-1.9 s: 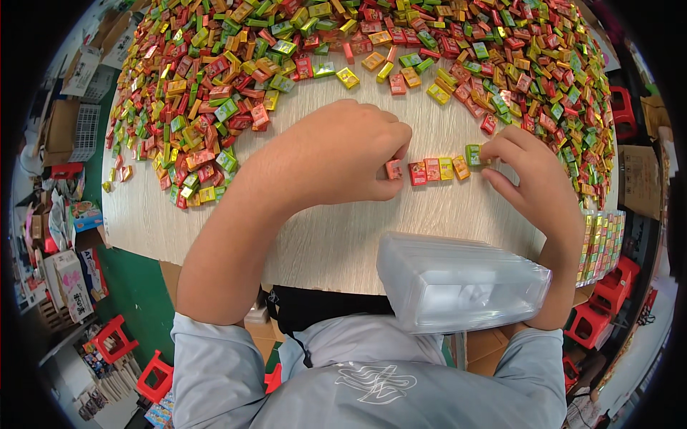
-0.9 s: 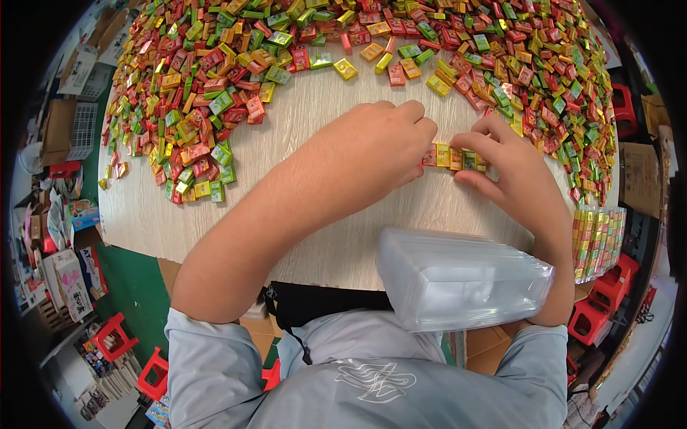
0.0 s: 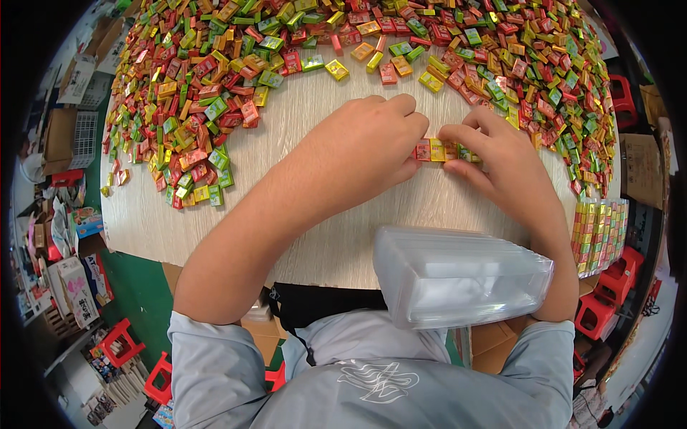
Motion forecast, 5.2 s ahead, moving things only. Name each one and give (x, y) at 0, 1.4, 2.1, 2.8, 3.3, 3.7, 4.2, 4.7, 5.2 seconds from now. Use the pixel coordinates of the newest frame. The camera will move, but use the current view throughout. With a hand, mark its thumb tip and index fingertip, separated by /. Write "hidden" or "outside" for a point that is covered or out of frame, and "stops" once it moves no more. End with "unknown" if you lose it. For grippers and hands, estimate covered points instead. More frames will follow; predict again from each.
row of colorful candy boxes: (435, 150) (506, 253) (485, 268) (470, 265) (478, 287) stops
left hand: (408, 162)/(409, 136) (453, 261)/(505, 238) (434, 294)/(471, 264) (415, 309)/(412, 301) (399, 329)/(360, 328) (404, 296)/(377, 272) (406, 288)/(375, 257) (406, 285)/(376, 257) (407, 284)/(383, 257)
right hand: (452, 166)/(447, 137) (513, 276)/(543, 234) (496, 287)/(521, 253) (480, 296)/(514, 269) (511, 306)/(536, 278) (485, 303)/(507, 275) (491, 291)/(517, 268) (493, 294)/(521, 276) (490, 293)/(510, 283)

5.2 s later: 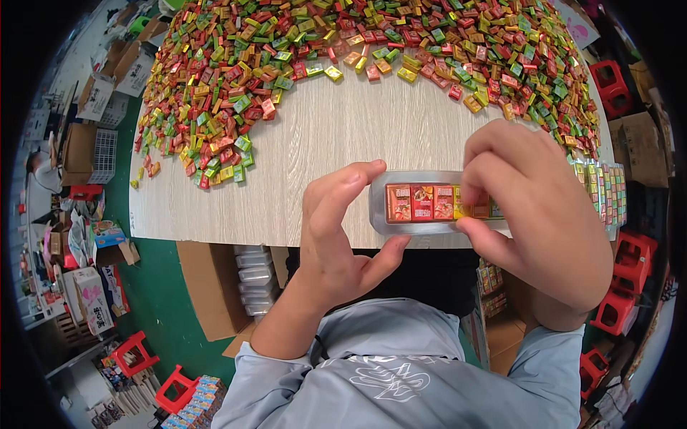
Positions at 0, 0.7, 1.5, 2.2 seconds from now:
right hand: (475, 228)/(483, 202) (482, 220)/(488, 186) (483, 222)/(488, 186) (480, 220)/(495, 200)

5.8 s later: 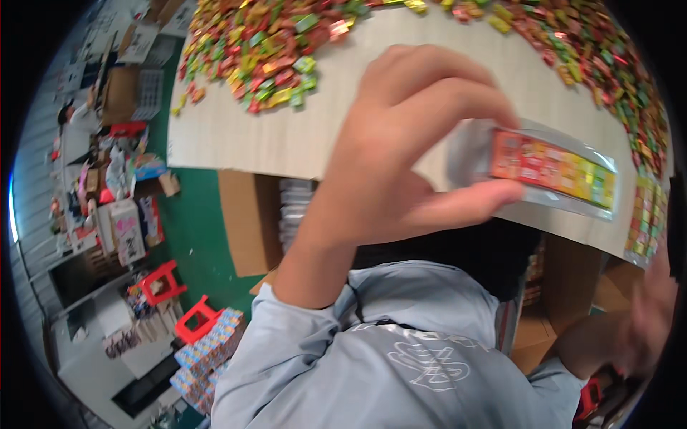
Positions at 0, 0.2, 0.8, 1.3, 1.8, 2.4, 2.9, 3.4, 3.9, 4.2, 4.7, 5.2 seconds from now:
row of colorful candy boxes: (556, 169) (544, 166) (547, 167) (545, 181) (545, 299) (542, 308) (642, 217) (637, 213) stops
clear plastic tray: (545, 169) (539, 164) (543, 166) (545, 183) (544, 301) (542, 309) (642, 217) (637, 213) stops
left hand: (489, 188)/(489, 113) (479, 192)/(464, 110) (494, 187)/(466, 108) (480, 209)/(435, 107) (497, 329)/(489, 249) (500, 331)/(514, 260) (488, 290)/(487, 257) (379, 194)/(380, 183) (455, 61)/(454, 34) (497, 59)/(510, 31) (507, 73)/(515, 33) (506, 74)/(526, 42)
right hand: (622, 327)/(633, 307) (600, 222)/(633, 150) (560, 218)/(586, 127) (556, 237)/(591, 168) (540, 338)/(570, 325) (539, 345)/(567, 343) (637, 241)/(643, 245) (631, 228)/(644, 232) (592, 105)/(593, 92) (567, 90)/(561, 73) (549, 74)/(546, 57) (547, 71)/(546, 58)

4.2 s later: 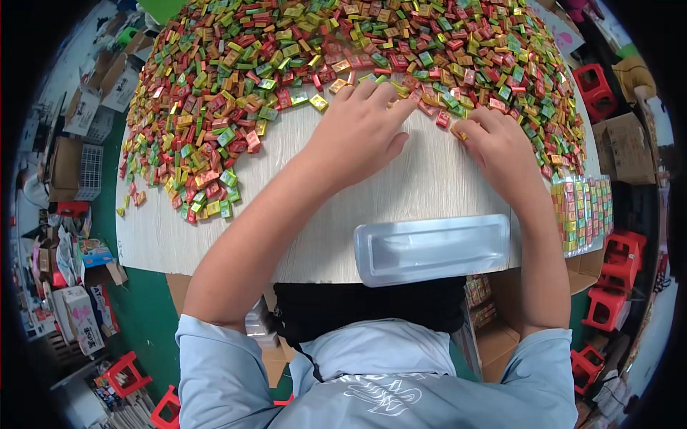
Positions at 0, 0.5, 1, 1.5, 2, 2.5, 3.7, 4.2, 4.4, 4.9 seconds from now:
row of colorful candy boxes: hidden hidden hidden hidden hidden (433, 139) (416, 144) stops
left hand: (399, 134)/(410, 103) (410, 143)/(416, 102) (410, 145)/(427, 108) (415, 143)/(433, 109) (420, 150)/(428, 122) (405, 155)/(413, 117) (405, 160)/(405, 131) (398, 136)/(395, 118) stops
right hand: (470, 141)/(462, 127) (451, 131)/(447, 115) (448, 129)/(447, 117) (446, 130)/(445, 117) (448, 131)/(448, 116) (445, 154)/(440, 132) (466, 139)/(460, 116) (468, 128)/(462, 96) (465, 125)/(459, 96) (463, 135)/(452, 112)

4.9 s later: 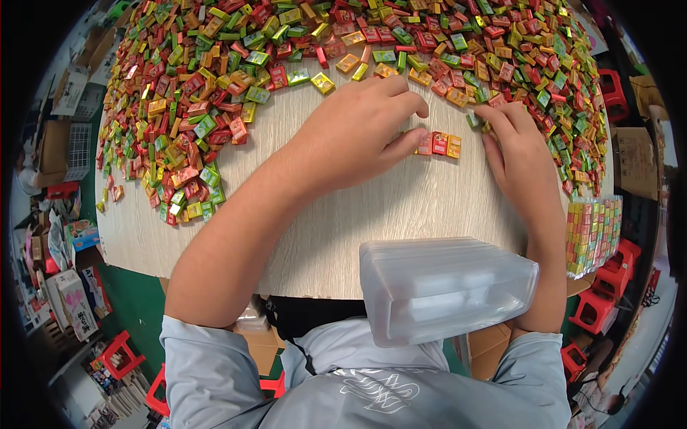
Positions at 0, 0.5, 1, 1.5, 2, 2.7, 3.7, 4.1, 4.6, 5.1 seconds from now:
left hand: (419, 131)/(417, 114) (419, 135)/(415, 116) (414, 139)/(413, 121) (416, 141)/(414, 120) (416, 142)/(415, 121) (422, 159)/(430, 126) (426, 155)/(425, 132) stops
right hand: (489, 136)/(480, 108) (491, 127)/(474, 93) (497, 166)/(495, 124) (492, 148)/(495, 123) (493, 145)/(478, 113) (472, 167)/(470, 134) (461, 164)/(467, 136) (453, 162)/(464, 136) (456, 163)/(461, 138) (472, 167)/(465, 138)

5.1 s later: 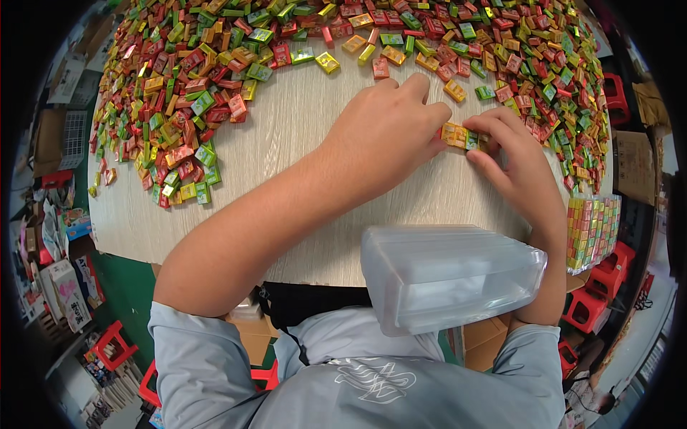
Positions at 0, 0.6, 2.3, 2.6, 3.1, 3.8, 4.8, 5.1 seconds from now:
row of colorful candy boxes: (452, 134) (449, 135) (464, 114) (517, 229) (466, 272) (470, 272) (470, 278) (463, 275)
clear plastic tray: (467, 292) (467, 292) (467, 292) (467, 292) (467, 292) (467, 292) (467, 278) (462, 279)
left hand: (432, 144)/(433, 120) (415, 139)/(422, 115) (440, 131)/(448, 93) (465, 233)/(507, 181) (415, 279)/(439, 253) (384, 298)/(415, 269) (398, 276)/(430, 263) (398, 276)/(411, 267)
right hand: (475, 157)/(469, 127) (466, 156)/(467, 128) (468, 136)/(475, 101) (520, 238)/(553, 198) (478, 280)/(502, 254) (472, 306)/(532, 271) (467, 288)/(503, 236) (455, 292)/(492, 250)

